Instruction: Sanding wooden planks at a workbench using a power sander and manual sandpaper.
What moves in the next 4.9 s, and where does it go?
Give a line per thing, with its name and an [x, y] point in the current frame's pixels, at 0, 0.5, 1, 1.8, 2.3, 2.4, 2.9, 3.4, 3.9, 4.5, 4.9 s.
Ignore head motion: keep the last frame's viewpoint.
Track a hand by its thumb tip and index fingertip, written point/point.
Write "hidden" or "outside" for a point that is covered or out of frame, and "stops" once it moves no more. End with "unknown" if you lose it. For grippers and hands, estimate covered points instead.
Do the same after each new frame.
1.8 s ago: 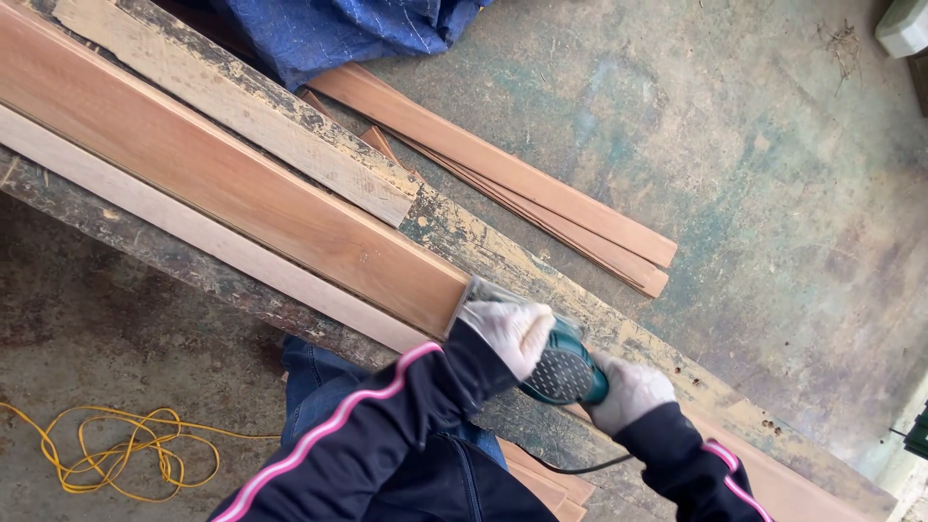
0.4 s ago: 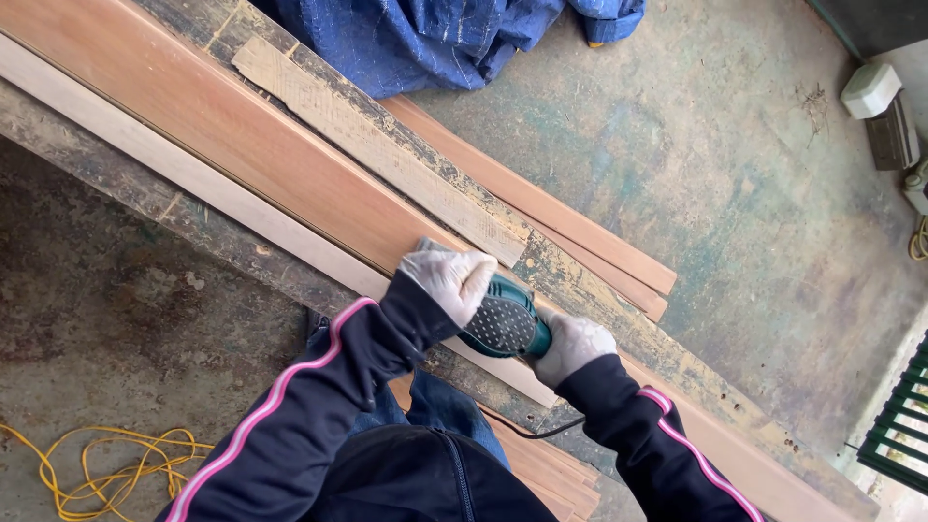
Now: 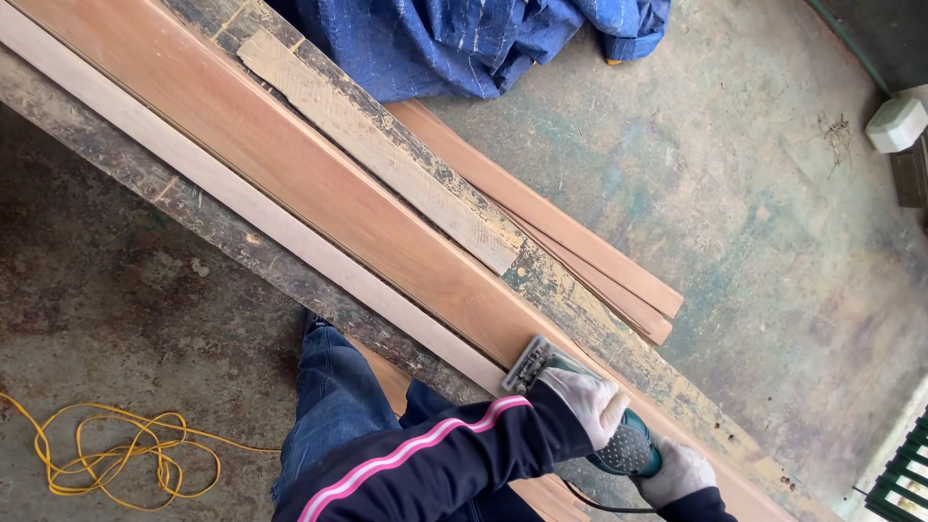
teal power sander: [609, 428] [556, 343] [544, 328] [499, 318] [334, 181] [346, 207] [483, 323] [330, 212] [480, 310] [369, 232] [472, 321]
left hand: [623, 394]/[605, 401] [569, 305]/[557, 313] [547, 282]/[541, 290] [500, 266]/[499, 267] [326, 94]/[329, 109] [332, 111]/[336, 123] [473, 255]/[457, 260] [316, 136]/[320, 150] [474, 234]/[458, 242] [366, 150]/[364, 166] [468, 256]/[450, 259]
right hand: [625, 464]/[638, 439] [572, 383]/[591, 361] [567, 368]/[574, 338] [523, 358]/[535, 324] [354, 241]/[386, 217] [368, 257]/[396, 232] [498, 369]/[531, 354] [360, 267]/[387, 242] [494, 351]/[529, 335] [393, 282]/[420, 254] [489, 365]/[519, 348]

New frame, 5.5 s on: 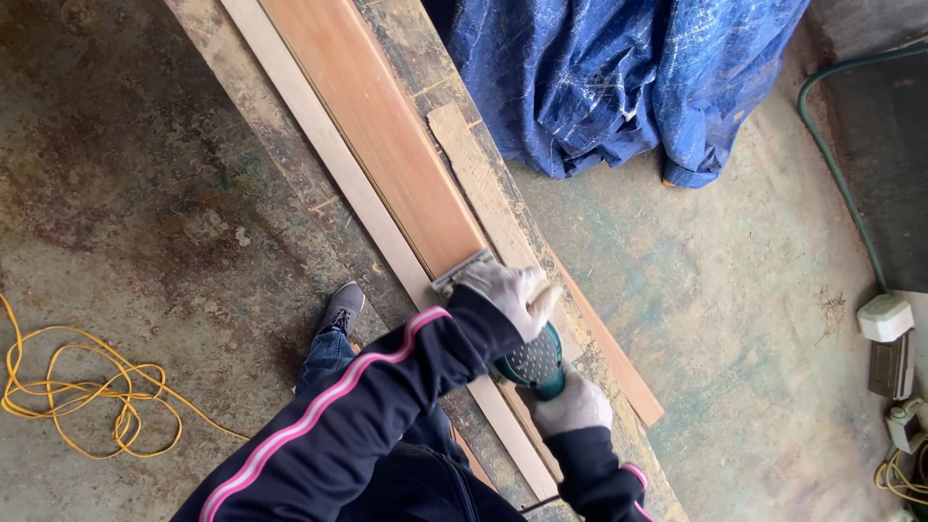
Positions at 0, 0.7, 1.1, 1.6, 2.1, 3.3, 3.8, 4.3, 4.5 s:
teal power sander: [522, 342] [437, 172] [519, 338] [607, 457] [576, 383] outside outside outside outside
left hand: [556, 288]/[531, 284] [464, 81]/[444, 100] [552, 273]/[530, 277] [651, 428]/[622, 416] [619, 344]/[592, 336] outside outside outside outside
right hand: [517, 386]/[546, 373] [442, 233]/[474, 219] [521, 383]/[545, 363] [598, 505]/[624, 494] [571, 424]/[596, 414] outside outside outside outside

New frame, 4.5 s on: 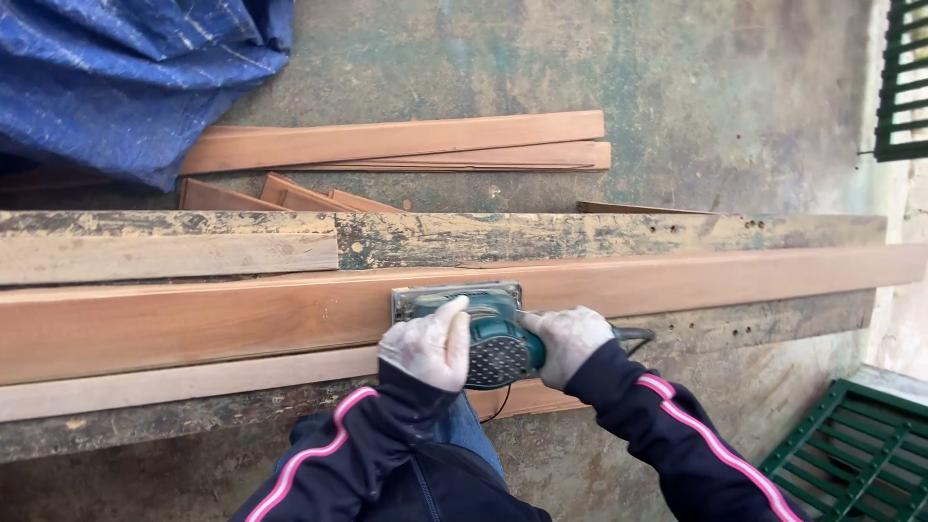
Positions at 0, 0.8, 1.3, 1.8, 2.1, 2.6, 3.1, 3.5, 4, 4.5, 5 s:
teal power sander: [478, 336] [531, 336] [670, 343] [658, 337] [633, 327] [511, 315] [358, 342] [499, 320] [626, 329] [526, 354] [319, 392]
left hand: [466, 320]/[466, 304] [503, 304]/[512, 293] [697, 316]/[678, 321] [684, 315]/[667, 319] [645, 297]/[628, 308] [488, 280]/[486, 282] [312, 305]/[328, 298] [479, 277]/[481, 280] [631, 297]/[616, 311] [514, 331]/[511, 335] [270, 362]/[297, 348]
right hand: [536, 357]/[527, 326] [579, 360]/[573, 342] [709, 371]/[688, 337] [693, 365]/[688, 337] [665, 344]/[660, 316] [556, 326]/[543, 291] [442, 350]/[422, 325] [545, 344]/[542, 318] [659, 353]/[662, 326] [571, 370]/[573, 346] [402, 406]/[401, 383]

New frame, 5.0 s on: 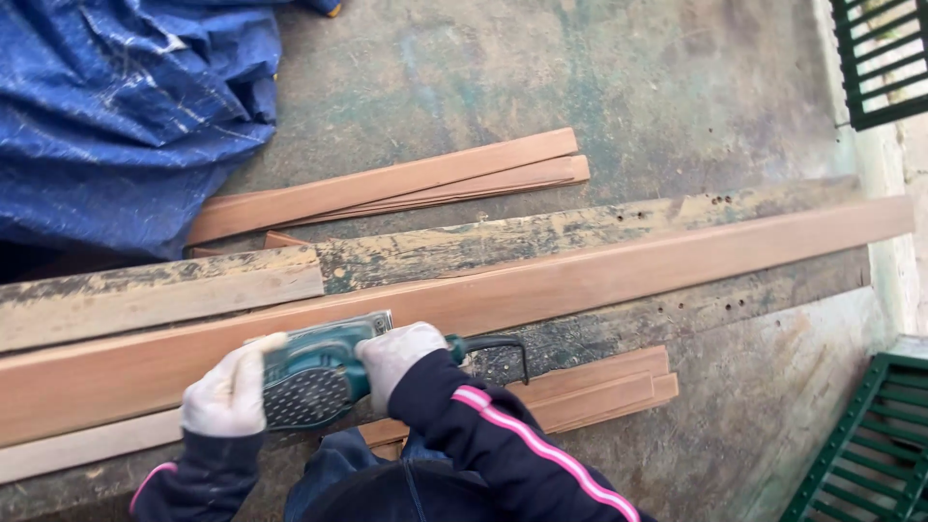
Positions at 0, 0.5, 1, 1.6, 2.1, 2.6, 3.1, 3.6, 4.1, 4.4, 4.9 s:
teal power sander: [313, 377] [470, 334] [612, 319] [549, 315] [386, 335] [331, 373] [557, 337] [664, 322] [577, 315] [471, 328] [311, 364]
left hand: [266, 352]/[289, 340] [432, 302]/[445, 297] [602, 283]/[597, 295] [519, 282]/[518, 292] [339, 309]/[352, 303] [286, 344]/[310, 334] [533, 303]/[538, 298] [681, 295]/[648, 285] [557, 284]/[548, 298] [418, 307]/[421, 319] [250, 344]/[261, 337]
right hand: [391, 385]/[389, 365] [527, 357]/[518, 339] [657, 339]/[642, 313] [600, 327]/[592, 302] [446, 338]/[437, 312] [412, 375]/[406, 359] [608, 356]/[598, 337] [709, 345]/[695, 321] [627, 330]/[621, 302] [525, 334]/[524, 306] [381, 353]/[364, 334]

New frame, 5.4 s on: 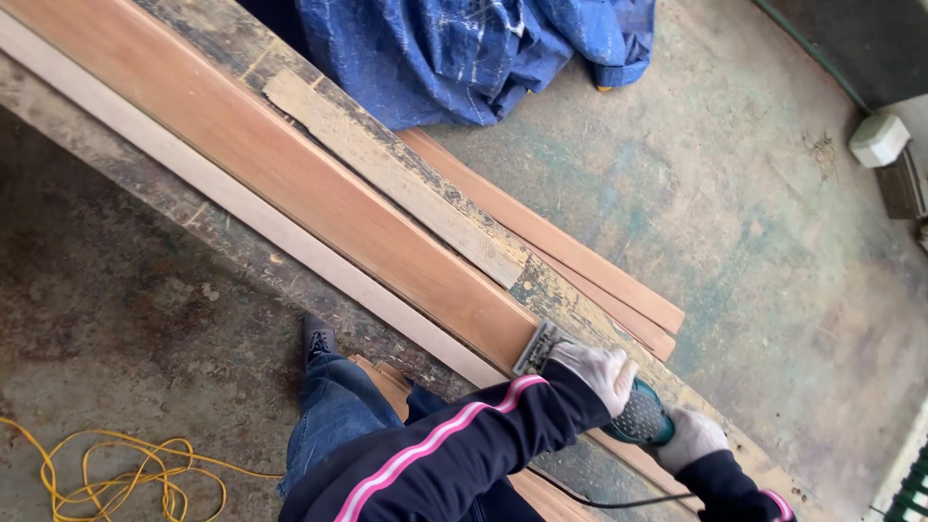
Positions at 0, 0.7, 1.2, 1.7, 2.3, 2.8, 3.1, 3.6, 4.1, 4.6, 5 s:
teal power sander: [615, 396] [412, 299] [338, 260] [466, 345] [305, 239] [283, 227] [333, 278] [280, 226] [447, 328] [402, 291] [267, 196]
left hand: [625, 358]/[606, 361] [409, 224]/[404, 234] [317, 174]/[325, 194] [449, 280]/[443, 291] [277, 157]/[286, 177] [254, 138]/[263, 162] [310, 195]/[316, 209] [260, 139]/[269, 162] [433, 261]/[429, 268] [393, 217]/[390, 228] [252, 108]/[257, 132]
right hand: [631, 438]/[647, 421] [426, 338]/[454, 318] [362, 304]/[388, 275] [491, 393]/[527, 381] [325, 287]/[358, 261] [301, 277]/[332, 249] [354, 323]/[386, 303] [300, 272]/[331, 243] [472, 377]/[503, 356] [418, 337]/[453, 321] [278, 245]/[310, 215]

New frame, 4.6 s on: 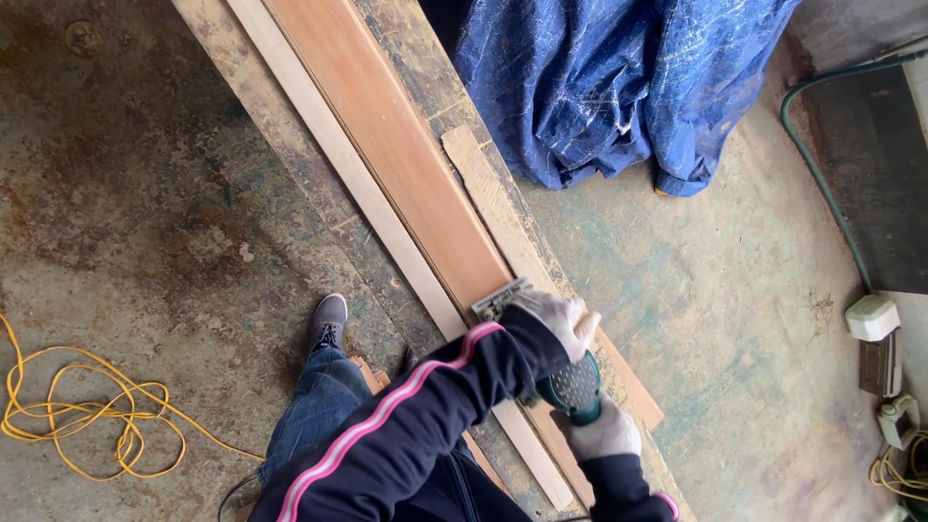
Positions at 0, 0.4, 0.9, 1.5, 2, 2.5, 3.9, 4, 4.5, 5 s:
teal power sander: [558, 370] [486, 255] [506, 265] [591, 387] [546, 306] [477, 151] [620, 460] [632, 477] [646, 516] [627, 458]
left hand: [596, 315]/[573, 314] [519, 184]/[496, 195] [544, 192]/[521, 204] [628, 352]/[611, 352] [597, 260]/[567, 261] [514, 91]/[499, 106] [655, 427]/[635, 418] [669, 453]/[648, 442] [698, 496]/[664, 481] [672, 434]/[642, 424]
right hand: [554, 412]/[580, 403] [483, 303]/[511, 281] [503, 312]/[527, 297] [573, 425]/[599, 416] [544, 351]/[569, 345] [482, 199]/[503, 186] [624, 509]/[625, 481] outside/[634, 500] outside [622, 496]/[633, 479]

